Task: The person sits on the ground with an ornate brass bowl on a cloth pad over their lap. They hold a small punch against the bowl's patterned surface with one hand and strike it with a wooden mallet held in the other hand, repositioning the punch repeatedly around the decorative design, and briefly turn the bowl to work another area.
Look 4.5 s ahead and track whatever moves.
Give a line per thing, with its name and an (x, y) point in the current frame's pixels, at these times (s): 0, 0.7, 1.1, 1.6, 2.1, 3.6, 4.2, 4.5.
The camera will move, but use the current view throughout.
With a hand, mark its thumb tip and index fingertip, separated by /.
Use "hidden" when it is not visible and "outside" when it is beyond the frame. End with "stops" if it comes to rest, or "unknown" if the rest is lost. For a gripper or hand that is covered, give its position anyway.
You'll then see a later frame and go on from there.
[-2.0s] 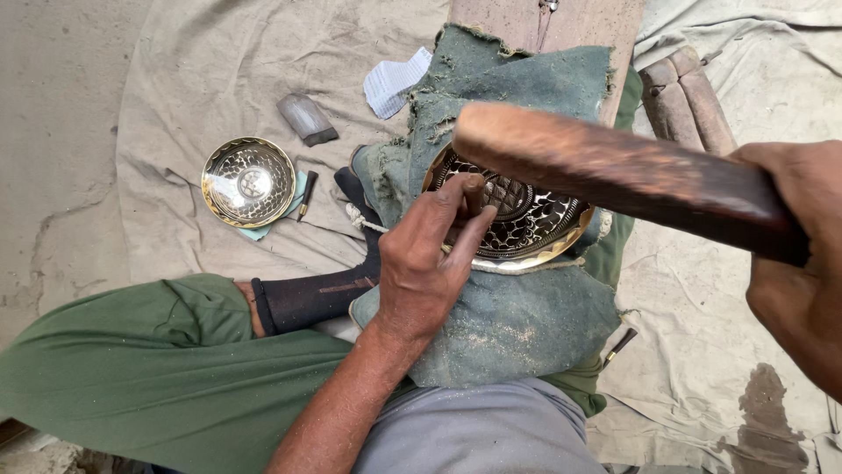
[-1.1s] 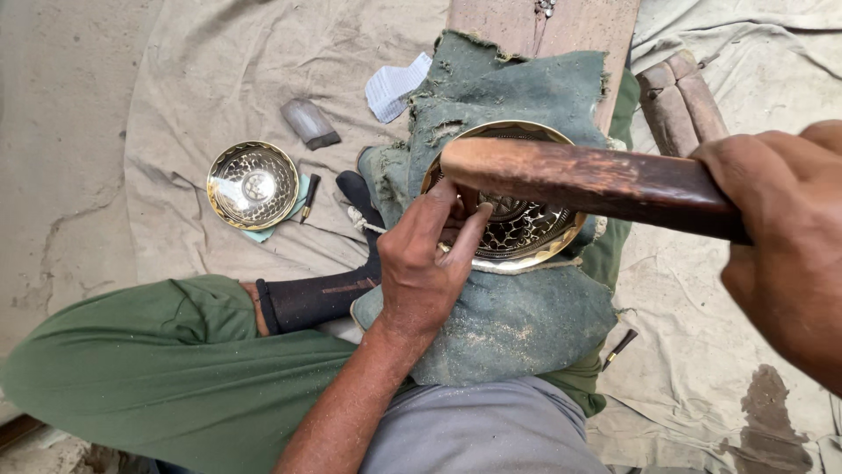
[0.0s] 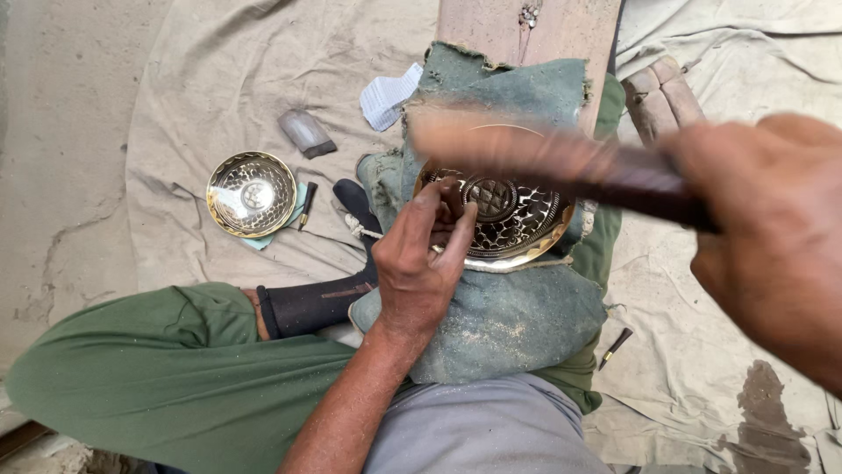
wooden mallet: (579, 165) (586, 114) (574, 152) (584, 113) (632, 118) (648, 134) (654, 139) (637, 171)
small punch: (451, 198) (454, 194) (455, 192) (455, 192) (461, 186) (482, 188) stops
left hand: (470, 211)/(449, 179) (471, 210)/(447, 174) (471, 211)/(453, 172) (470, 212)/(451, 174) (482, 208)/(462, 164) (490, 206)/(479, 164) stops
right hand: (707, 212)/(679, 149) (691, 209)/(683, 149) (694, 198)/(663, 130) (663, 184)/(652, 117) (676, 201)/(686, 171) (717, 210)/(720, 161) (701, 214)/(702, 174) (722, 210)/(723, 184)

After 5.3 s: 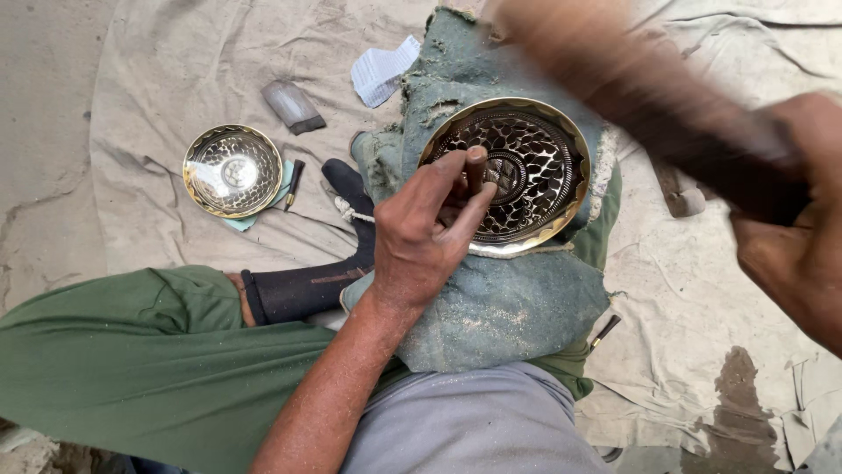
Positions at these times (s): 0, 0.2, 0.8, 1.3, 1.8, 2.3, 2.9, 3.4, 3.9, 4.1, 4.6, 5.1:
wooden mallet: (664, 112) (814, 93) (624, 151) (595, 174) (608, 133) (785, 140) (808, 178) (689, 177) (696, 160) (656, 181) (645, 185) (687, 164)
small punch: (475, 169) (476, 166) (453, 193) (462, 197) (466, 182) (473, 176) (512, 180) (525, 179) (526, 176) (527, 177) (521, 184) (530, 176)
left hand: (489, 191)/(475, 151) (490, 188)/(475, 146) (480, 202)/(451, 178) (489, 200)/(465, 187) (488, 200)/(466, 174) (492, 201)/(470, 167) (515, 206)/(517, 151) (518, 208)/(531, 160) (518, 205)/(531, 158) (519, 206)/(527, 150) stops
right hand: (733, 171)/(734, 141) (713, 133)/(733, 111) (737, 198)/(727, 141) (713, 188)/(697, 153) (710, 150)/(696, 138) (745, 80)/(750, 68) (714, 199)/(758, 123) (739, 257)/(747, 217) (718, 224)/(727, 178) (735, 236)/(727, 199) (738, 236)/(727, 202) (718, 244)/(702, 195)

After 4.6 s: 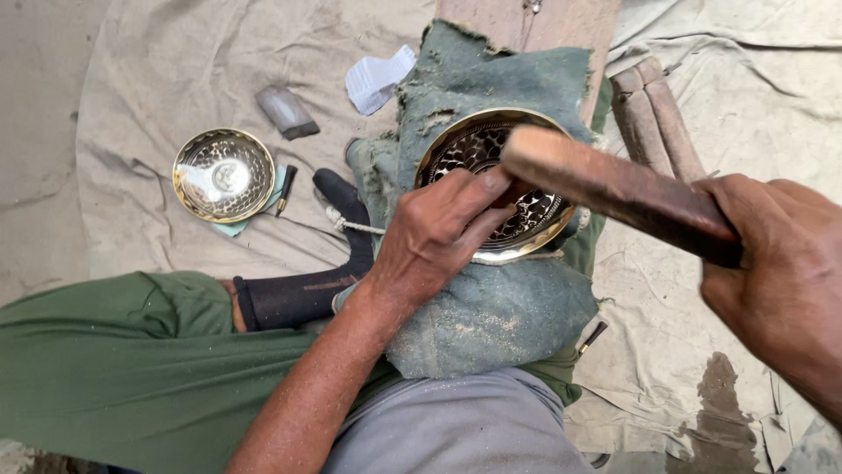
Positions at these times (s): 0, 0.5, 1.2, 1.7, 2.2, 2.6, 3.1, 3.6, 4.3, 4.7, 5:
wooden mallet: (631, 195) (671, 175) (646, 205) (696, 184) (660, 206) (737, 171) (643, 211) (688, 177) (661, 197) (646, 207) (690, 164)
small punch: (513, 192) (522, 185) (518, 190) (521, 187) (517, 191) (501, 173) (512, 194) (500, 181) (509, 183) (511, 198) (514, 186)
left hand: (507, 213)/(518, 165) (509, 211)/(518, 163) (506, 212)/(518, 164) (506, 212)/(517, 166) (505, 210)/(513, 169) (507, 200)/(504, 149) (508, 208)/(519, 174) (502, 205)/(501, 160) (509, 215)/(507, 162) (510, 224)/(514, 172) (510, 215)/(511, 168)
right hand: (719, 245)/(709, 213) (701, 253)/(686, 206) (724, 269)/(717, 234) (723, 252)/(712, 207) (725, 251)/(728, 220) (716, 252)/(744, 223) (718, 253)/(708, 217) (710, 247)/(710, 202) (731, 255)/(733, 209) (726, 254)/(710, 220) (704, 235)/(715, 191)

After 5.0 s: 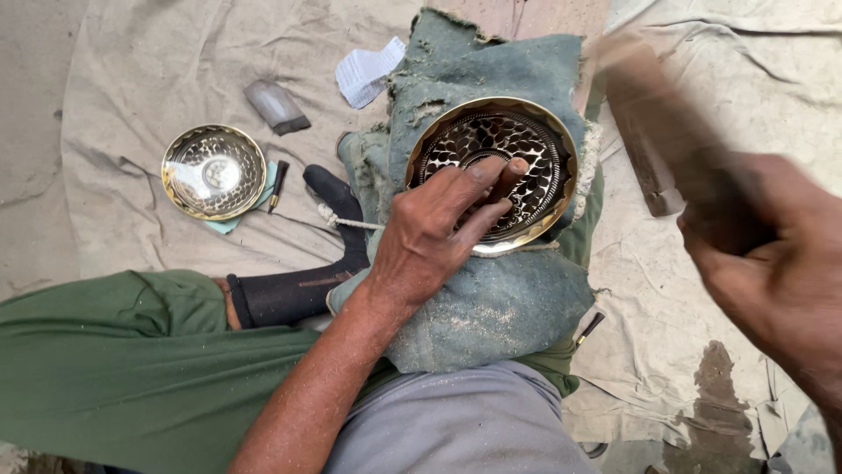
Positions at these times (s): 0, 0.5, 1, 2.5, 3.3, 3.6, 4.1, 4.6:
wooden mallet: (684, 151) (639, 167) (685, 144) (720, 146) (595, 263) (578, 260) (568, 268) (549, 367)
small punch: (508, 178) (509, 177) (511, 178) (515, 178) (351, 271) (412, 328) (432, 311) (354, 215)
left hand: (504, 207)/(504, 159) (505, 207)/(500, 159) (503, 206)/(503, 162) (504, 206)/(507, 158) (386, 278)/(356, 241) (434, 341)/(421, 311) (447, 327)/(439, 297) (360, 214)/(370, 189)
right hand: (698, 223)/(709, 179) (705, 226)/(696, 195) (694, 221)/(691, 175) (709, 241)/(705, 210) (565, 279)/(571, 257) (547, 270)/(553, 246) (532, 282)/(541, 250) (560, 283)/(575, 252)

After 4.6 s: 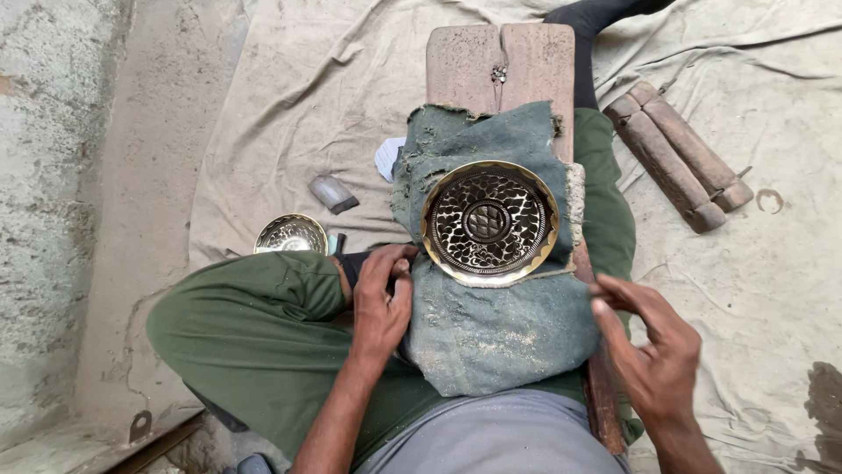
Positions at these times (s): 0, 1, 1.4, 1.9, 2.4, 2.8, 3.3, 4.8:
small punch: (399, 270) hidden hidden (460, 305) (478, 309) hidden hidden (492, 312)
large ornate brass bowl: (488, 222) (489, 223) (484, 236) (488, 236) (485, 234) (485, 234) (485, 234) (500, 235)
white rope: (484, 283) (456, 278) (507, 348) (470, 294) (503, 294) (488, 287) (488, 287) (500, 296)
frayed green cloth pad: (492, 303) (492, 303) (492, 303) (492, 303) (492, 303) (492, 303) (484, 309) (511, 317)
left hand: (404, 268)/(409, 246) (400, 271)/(387, 227) (500, 365)/(498, 350) (462, 311)/(461, 285) (470, 310)/(473, 288) (413, 190)/(403, 178) (443, 151)/(439, 146) (487, 322)/(488, 296)
right hand: (598, 308)/(606, 277) (546, 255)/(570, 209) (548, 249)/(562, 198) (549, 251)/(552, 221) (554, 300)/(561, 279) (566, 250)/(596, 207) (557, 244)/(591, 189) (555, 249)/(566, 237)

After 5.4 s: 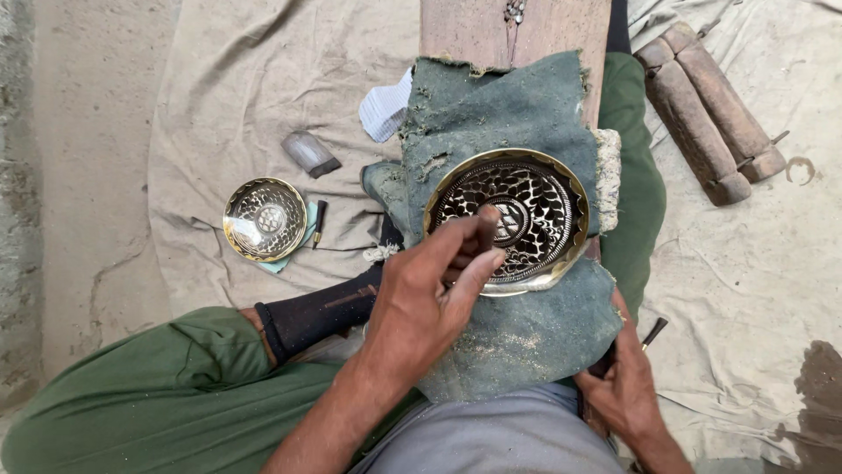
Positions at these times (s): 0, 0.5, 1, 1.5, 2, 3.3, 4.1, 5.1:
wooden mallet: (599, 369) (733, 298) (797, 266) (720, 263) (828, 246) (743, 303) (796, 313) (774, 335)
small punch: (487, 228) (540, 228) (554, 235) (556, 240) (564, 243) (577, 235) (605, 244) (611, 255)
left hand: (503, 263)/(497, 222) (536, 264)/(536, 208) (533, 268)/(553, 215) (543, 268)/(558, 218) (540, 269)/(560, 222) (564, 269)/(578, 215) (581, 276)/(626, 223) (584, 260)/(626, 236)
right hand: (571, 363)/(609, 282) (709, 361)/(723, 280) (718, 333)/(743, 321) (732, 323)/(764, 297) (754, 320)/(782, 302) (696, 347)/(711, 294) (751, 390)/(789, 356) (720, 392)/(756, 370)

